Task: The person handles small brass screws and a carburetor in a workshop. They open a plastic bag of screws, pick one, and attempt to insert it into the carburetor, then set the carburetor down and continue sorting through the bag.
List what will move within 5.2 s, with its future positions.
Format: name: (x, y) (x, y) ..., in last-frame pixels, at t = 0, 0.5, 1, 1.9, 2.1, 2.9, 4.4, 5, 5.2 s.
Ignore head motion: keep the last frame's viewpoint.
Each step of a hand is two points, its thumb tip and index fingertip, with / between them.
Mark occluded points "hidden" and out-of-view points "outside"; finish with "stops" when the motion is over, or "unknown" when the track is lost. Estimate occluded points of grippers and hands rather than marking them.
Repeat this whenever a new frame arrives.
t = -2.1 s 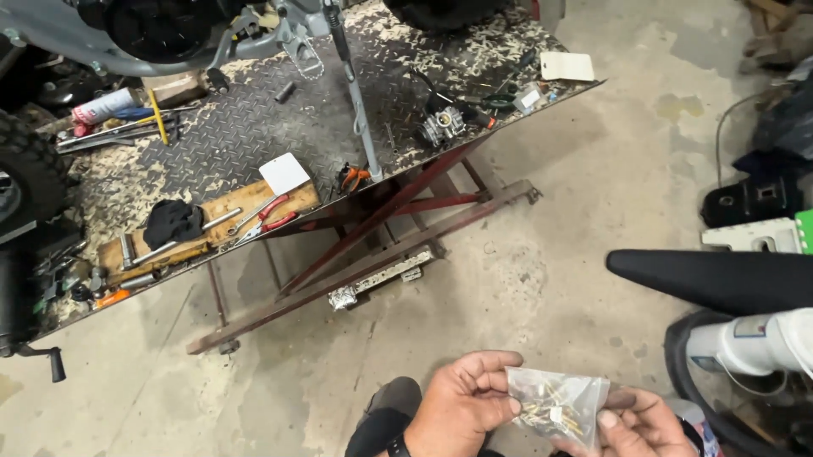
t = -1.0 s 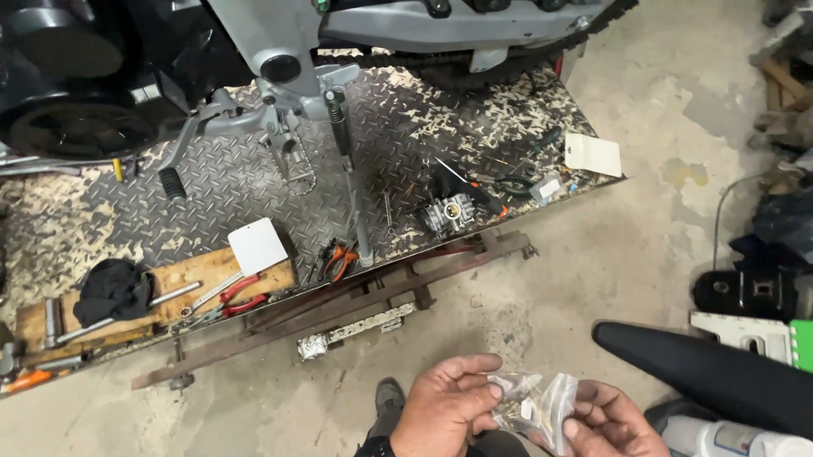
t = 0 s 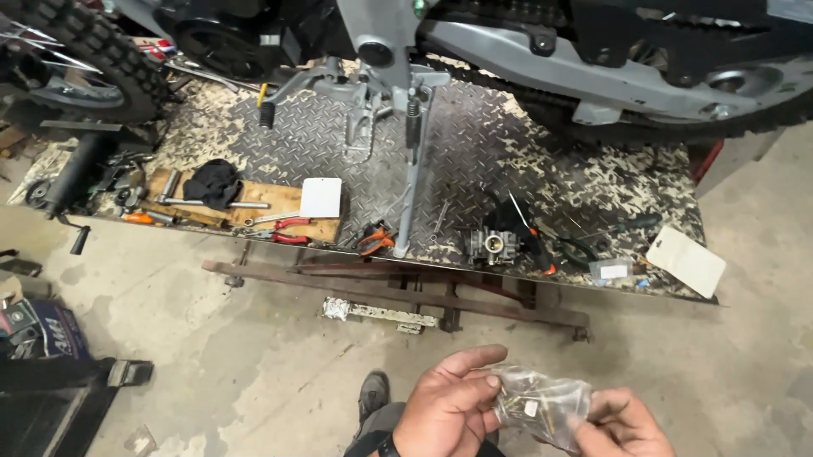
clear plastic bag of brass screws: (540, 405) (530, 382) (517, 376) (529, 392) (526, 399) (518, 398) (529, 395) (535, 388) (543, 392)
left hand: (498, 380)/(502, 353) (502, 384)/(502, 338) (489, 370)/(492, 327) (498, 379)/(491, 372) (502, 382)/(496, 373) (512, 407)/(511, 366) (523, 408)/(531, 358) (530, 401)/(540, 352) (540, 401)/(542, 351)
right hand: (566, 416)/(577, 411) (545, 404)/(537, 377) (532, 390)/(528, 382) (527, 406)/(529, 385) (518, 412)/(520, 392) (523, 429)/(524, 419) (548, 415)/(531, 402) (538, 412)/(547, 404) (537, 421)/(552, 403)

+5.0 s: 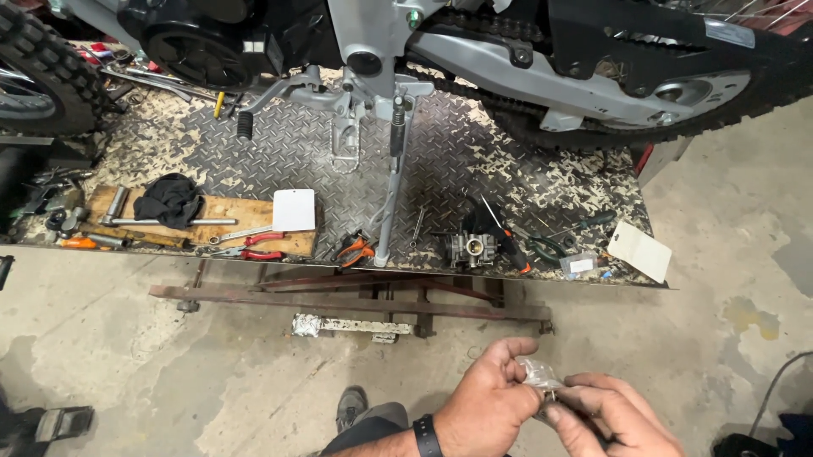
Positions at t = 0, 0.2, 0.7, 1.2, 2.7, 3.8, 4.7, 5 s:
clear plastic bag of brass screws: (541, 382) (548, 385) (556, 392) (554, 392) (554, 401) (560, 397) stops
left hand: (537, 396)/(537, 347) (546, 394)/(540, 346) (548, 402)/(540, 350) (550, 408)/(539, 349) (545, 408)/(545, 355) (558, 399)/(540, 354) (559, 406)/(545, 352) (558, 406)/(543, 351)
right hand: (551, 405)/(558, 397) (549, 414)/(560, 395) (570, 426)/(565, 398) (572, 418)/(563, 397) (575, 430)/(564, 400) (581, 417)/(582, 411) (578, 410)/(574, 399) (575, 411)/(573, 400)

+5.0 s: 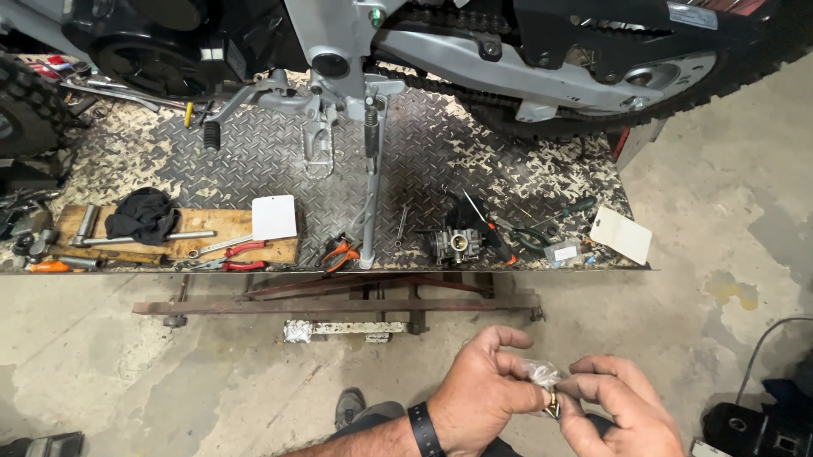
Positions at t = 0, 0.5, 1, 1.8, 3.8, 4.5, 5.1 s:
clear plastic bag of brass screws: (545, 386) (550, 386) (550, 385) (543, 387) (407, 247) (416, 246) (430, 245)
left hand: (547, 399)/(530, 344) (550, 397)/(530, 345) (543, 388)/(530, 347) (541, 393)/(529, 346) (415, 265)/(426, 265) (401, 277)/(408, 251) (468, 277)/(464, 229)
right hand: (564, 402)/(562, 391) (571, 403)/(564, 388) (557, 403)/(559, 387) (554, 402)/(549, 386) (532, 337)/(528, 337) (552, 307)/(546, 306) (570, 278)/(562, 271)

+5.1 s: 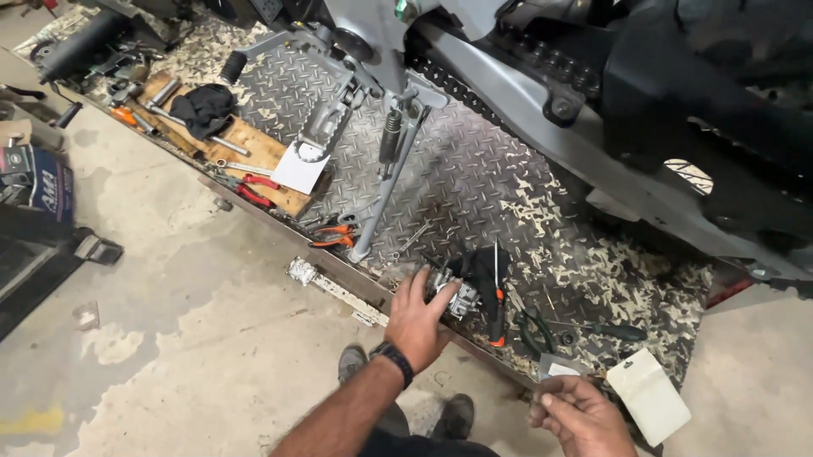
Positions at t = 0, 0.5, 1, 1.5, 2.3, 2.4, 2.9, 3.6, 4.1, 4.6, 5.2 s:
metal carburetor with black hose: (453, 294) (462, 290) (463, 292) (525, 386) (559, 445) (557, 447) outside (517, 450) (440, 445) (426, 436) (427, 427)
small brass screw: hidden hidden hidden (570, 410) (601, 444) (601, 445) (581, 411) (532, 399) hidden hidden hidden
left hand: (433, 332)/(458, 282) (426, 306)/(467, 284) (463, 320)/(465, 274) (525, 439)/(521, 345) outside/(564, 398) outside/(565, 402) outside/(569, 424) (528, 404)/(529, 393) (440, 395)/(437, 398) (423, 389)/(426, 392) (428, 386)/(426, 390)
right hand: (544, 402)/(541, 388) (561, 422)/(559, 413) (566, 406)/(563, 396) (575, 418)/(581, 399) (607, 456)/(614, 451) (604, 453)/(612, 449) (599, 412)/(582, 404) (545, 409)/(540, 385) (537, 360)/(537, 343) (523, 351)/(518, 335) (516, 353)/(510, 341)

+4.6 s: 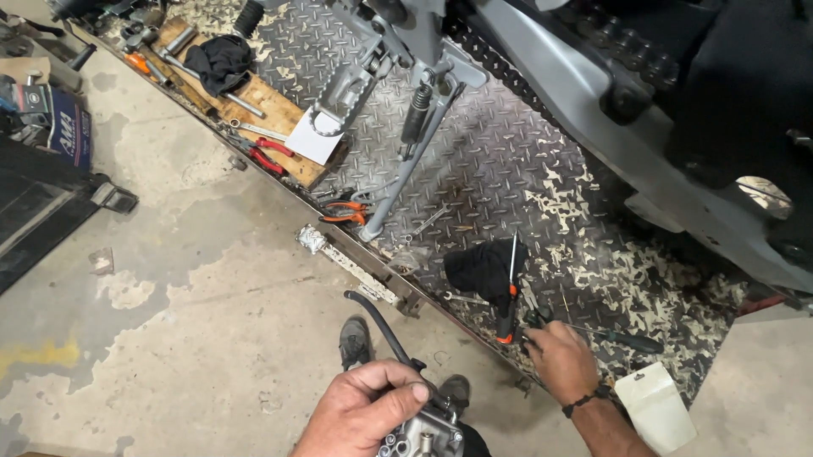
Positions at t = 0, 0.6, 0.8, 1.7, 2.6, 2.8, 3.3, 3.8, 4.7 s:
metal carburetor with black hose: (422, 438) (423, 431) (446, 431) outside outside outside outside outside outside
small tarnished brass screw: hidden (521, 347) (521, 378) (530, 422) (541, 423) (540, 422) (538, 422) (537, 432) (536, 417)
left hand: (424, 390)/(426, 393) (429, 389)/(426, 393) (451, 392)/(447, 396) (521, 452)/(518, 443) (537, 447)/(529, 443) (536, 446)/(531, 441) (531, 450)/(528, 442) (524, 456)/(518, 449) outside/(527, 442)
right hand: (529, 348)/(525, 331) (523, 354)/(517, 339) (522, 393)/(512, 375) (553, 444)/(559, 417) (567, 437)/(567, 417) (567, 434)/(567, 417) (565, 442)/(564, 427) (551, 444)/(535, 432) (550, 439)/(541, 424)

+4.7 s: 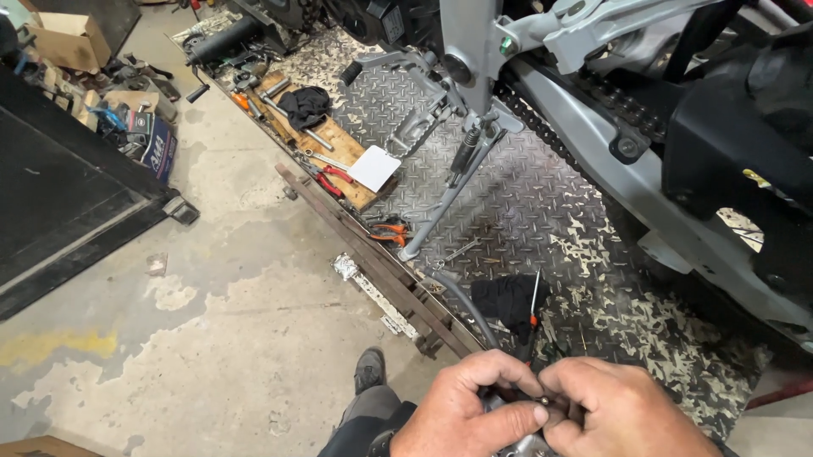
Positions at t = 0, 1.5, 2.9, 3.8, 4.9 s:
clear plastic bag of brass screws: (441, 282) (441, 282) (441, 282) (441, 282) (415, 276)
metal carburetor with black hose: (523, 444) (493, 417) (403, 412) (494, 351) (471, 325)
small tarnished brass screw: (546, 401) (577, 356) hidden hidden hidden
left hand: (543, 412)/(537, 392) (490, 373)/(485, 373) (400, 357)/(400, 358) (410, 303)/(414, 304) (406, 264)/(401, 267)
right hand: (558, 421)/(550, 408) (579, 373)/(565, 361) (539, 383)/(540, 360) (489, 377)/(486, 329) (480, 350)/(459, 302)

